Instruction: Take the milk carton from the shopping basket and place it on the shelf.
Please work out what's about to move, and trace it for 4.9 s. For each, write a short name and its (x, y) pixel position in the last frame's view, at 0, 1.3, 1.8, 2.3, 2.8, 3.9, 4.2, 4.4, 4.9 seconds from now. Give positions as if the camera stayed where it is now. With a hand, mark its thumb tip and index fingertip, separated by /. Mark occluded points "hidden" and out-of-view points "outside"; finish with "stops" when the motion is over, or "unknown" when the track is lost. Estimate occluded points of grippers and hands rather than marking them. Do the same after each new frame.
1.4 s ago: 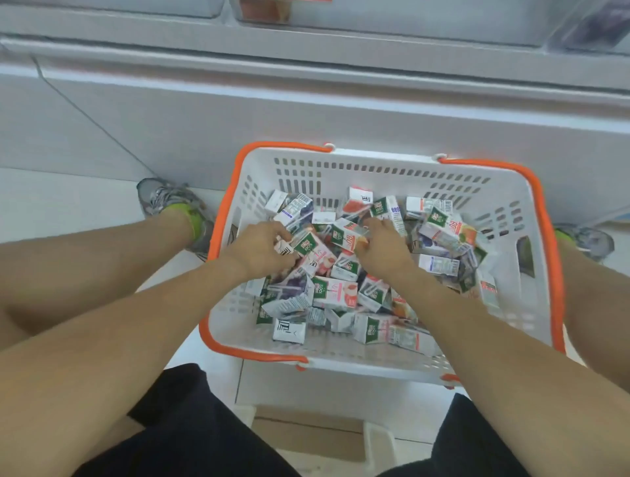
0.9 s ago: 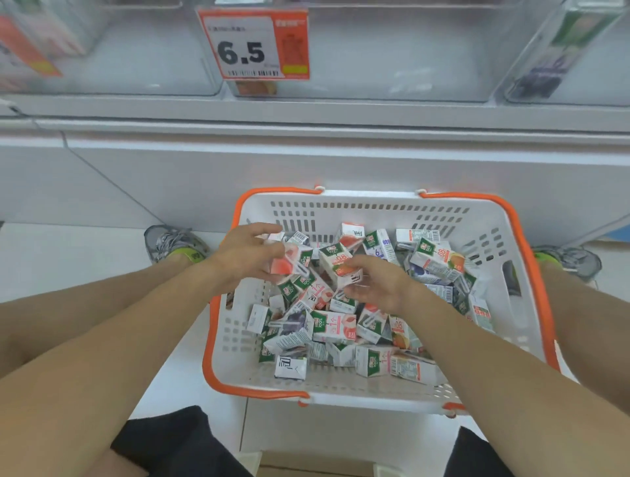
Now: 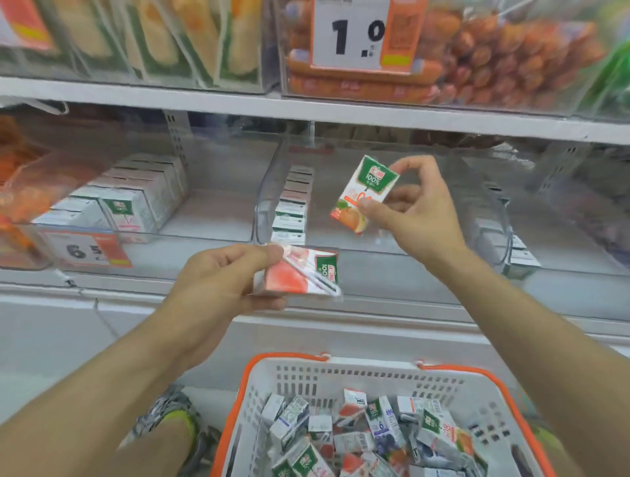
orange juice carton: (364, 194) (324, 188) stops
peach juice carton: (300, 271) (295, 231) (139, 225) (92, 197) (108, 214) hidden hidden hidden hidden
left hand: (287, 255)/(285, 272) (276, 231)/(278, 222) (135, 270)/(126, 209) (120, 276)/(84, 223) (119, 278)/(89, 226) outside outside outside outside
right hand: (359, 204)/(390, 175) (335, 238)/(339, 234) (138, 180)/(151, 199) (89, 191)/(99, 168) (109, 226)/(124, 205) (364, 474)/(363, 459) outside outside outside

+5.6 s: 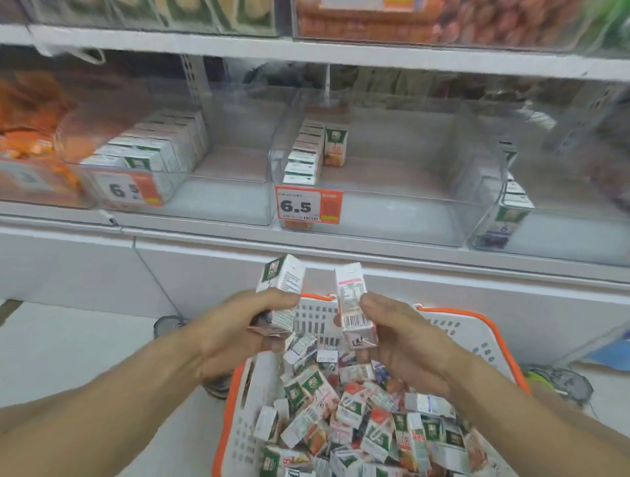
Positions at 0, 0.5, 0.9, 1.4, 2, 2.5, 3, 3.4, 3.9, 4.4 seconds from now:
grape juice carton: (279, 293) (185, 213) (112, 203) (92, 195) (91, 199) (137, 188) (310, 170) (522, 141) (521, 165) (510, 167)
peach juice carton: (355, 305) (237, 209) (173, 190) (122, 132) (118, 158) (130, 167) stops
left hand: (305, 312)/(308, 309) (224, 231)/(229, 221) (154, 205)/(160, 209) (124, 184)/(125, 195) (119, 192)/(116, 202) (169, 206)/(142, 184) (325, 205)/(320, 157) (469, 202)/(461, 151) (472, 218)/(482, 204) (480, 211)/(483, 203)
right hand: (354, 306)/(333, 305) (220, 193)/(247, 201) (177, 170)/(186, 174) (129, 128)/(145, 117) (116, 158)/(129, 144) (153, 149)/(150, 146) (320, 163)/(315, 150) (544, 156)/(549, 126) (518, 168)/(527, 152) (569, 148)/(576, 130)

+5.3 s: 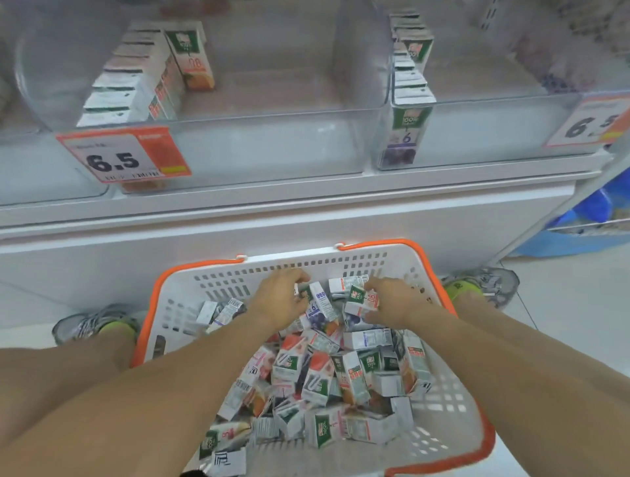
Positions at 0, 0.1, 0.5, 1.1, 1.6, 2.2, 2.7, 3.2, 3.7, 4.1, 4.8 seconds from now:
orange juice carton: (362, 302) (362, 302) (368, 302) (363, 295) (289, 274) (156, 40) (191, 63) (187, 67) stops
grape juice carton: (318, 305) (317, 303) (325, 325) (316, 283) (214, 325) (84, 198) (90, 137) (159, 141) (417, 50) (451, 38) (424, 60)
left hand: (308, 298)/(309, 277) (314, 304)/(311, 280) (328, 324)/(322, 291) (325, 301)/(301, 276) (238, 266)/(259, 260) (71, 191)/(96, 149) (97, 122)/(92, 106) (178, 118)/(183, 103) (305, 53)/(302, 44) (331, 150)/(321, 133) (342, 137)/(331, 108)
right hand: (365, 315)/(365, 285) (362, 317)/(365, 287) (367, 322)/(372, 302) (353, 325)/(356, 300) (268, 242)/(290, 252) (148, 9)/(187, 12) (177, 57)/(199, 31) (216, 122)/(174, 63) (430, 85)/(474, 13) (448, 55)/(475, 7) (460, 41)/(465, 23)

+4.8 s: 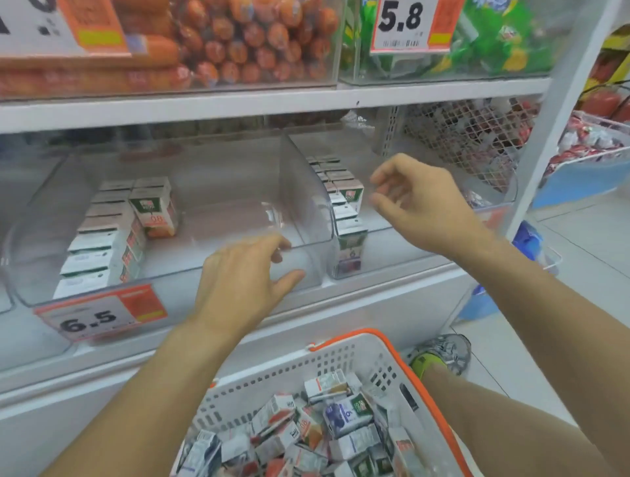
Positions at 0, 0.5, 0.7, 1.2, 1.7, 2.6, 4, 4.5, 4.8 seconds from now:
orange juice carton: outside outside outside outside outside (236, 393) (154, 319) (190, 381) (165, 359)
orange juice carton: (404, 452) (404, 452) (404, 452) (402, 458) (392, 457) (305, 352) (202, 310) (222, 378) (206, 354)
left hand: (303, 266)/(290, 244) (332, 429)/(329, 417) outside/(332, 464) outside/(337, 457) outside/(320, 472) (243, 371)/(251, 371) (201, 349)/(186, 282) (211, 417)/(210, 296) (180, 381)/(184, 286)
right hand: (374, 198)/(374, 187) (376, 447)/(363, 421) outside/(382, 454) outside/(386, 438) (403, 471)/(375, 433) (321, 370)/(296, 325) (201, 306)/(198, 282) (232, 376)/(185, 346) (207, 350)/(177, 329)

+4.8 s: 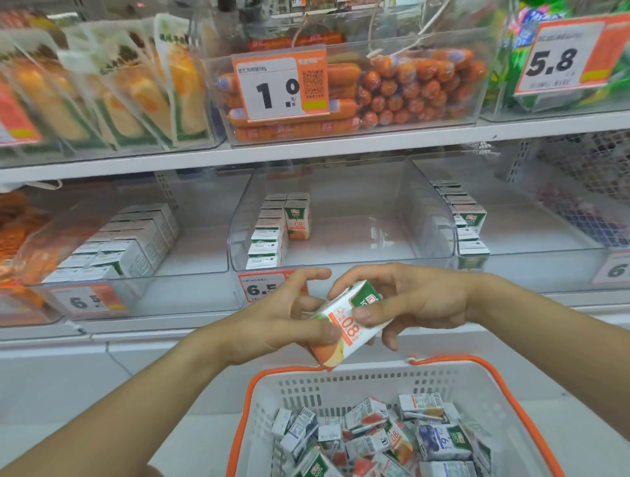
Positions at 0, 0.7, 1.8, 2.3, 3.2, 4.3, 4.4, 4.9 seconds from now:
orange juice carton: (330, 317) (299, 222) (293, 214) stops
orange juice carton: (349, 324) (308, 225) (296, 237) stops
peach juice carton: (324, 474) (324, 474) (324, 474) (324, 474) (329, 472) (357, 435) (354, 421) (339, 447)
grape juice carton: (443, 441) (443, 441) (443, 441) (443, 441) (432, 432) (422, 455) (417, 452) (385, 376)
left hand: (339, 333)/(334, 273) (275, 269)/(225, 213) (276, 268)/(232, 221) (302, 278)/(292, 250) (328, 473)/(314, 440) (359, 417)/(347, 414) (358, 405)/(347, 401) (377, 416)/(369, 376)
right hand: (355, 318)/(332, 301) (307, 235)/(297, 210) (291, 248)/(298, 209) (370, 384)/(359, 365) (419, 442)/(431, 412) (440, 462)/(423, 435) (436, 462)/(420, 434) (401, 391)/(386, 344)

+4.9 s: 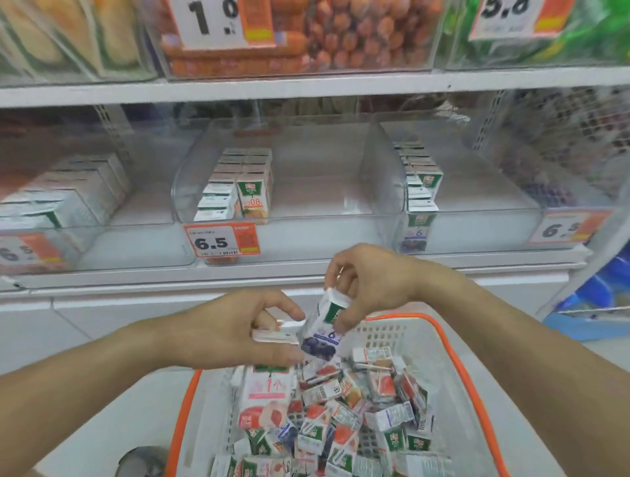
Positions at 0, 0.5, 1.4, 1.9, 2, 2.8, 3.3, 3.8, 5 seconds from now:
peach juice carton: (268, 384) (351, 287) (340, 265) (240, 243) (192, 223) (136, 176) (105, 172) (63, 170) hidden
grape juice carton: (326, 324) (472, 169) (425, 180) (425, 180) (425, 180) (425, 180) (425, 180) (425, 180) hidden
left hand: (306, 354)/(306, 321) (369, 276)/(355, 271) (350, 245)/(342, 252) (256, 215)/(248, 206) (201, 182)/(200, 185) (101, 247)/(75, 236) (102, 246)/(76, 236) (199, 283)/(192, 273) outside/(277, 440)
right hand: (339, 336)/(330, 295) (479, 175)/(478, 147) (431, 196)/(436, 186) (251, 251)/(249, 216) (211, 241)/(220, 207) (135, 168)/(146, 150) (116, 162)/(120, 146) (265, 316)/(257, 305) (310, 463)/(308, 407)

